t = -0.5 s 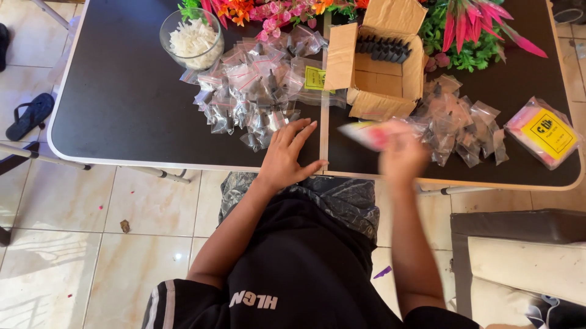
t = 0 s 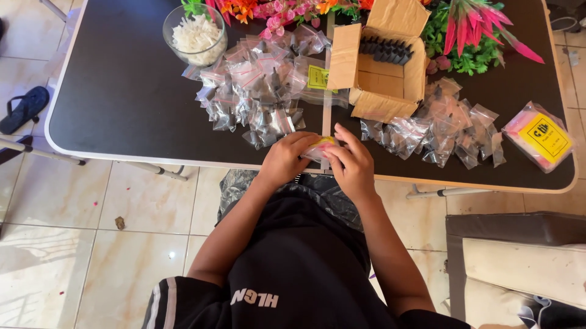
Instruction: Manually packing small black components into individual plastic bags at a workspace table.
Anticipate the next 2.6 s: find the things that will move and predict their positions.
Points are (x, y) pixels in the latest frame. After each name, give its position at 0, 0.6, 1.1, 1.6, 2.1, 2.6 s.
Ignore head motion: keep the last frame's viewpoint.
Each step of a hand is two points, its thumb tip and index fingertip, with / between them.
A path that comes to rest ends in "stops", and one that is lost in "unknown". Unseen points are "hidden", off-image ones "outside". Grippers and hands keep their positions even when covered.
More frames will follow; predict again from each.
pack of small zip bags with yellow label: (320, 150) (317, 149) (325, 146) (312, 85) (317, 84) (311, 85)
small clear zip bag: hidden hidden hidden (355, 144) (347, 145) (332, 144)
left hand: (313, 153)/(320, 140) (309, 154)/(318, 141) (312, 151)/(320, 137) (294, 90)/(308, 82) (319, 108)/(324, 79) (335, 154)/(331, 135)
right hand: (328, 150)/(328, 148) (322, 149)/(324, 150) (346, 153)/(351, 159) (364, 147)/(366, 154) (353, 144)/(360, 147) (334, 134)/(345, 135)

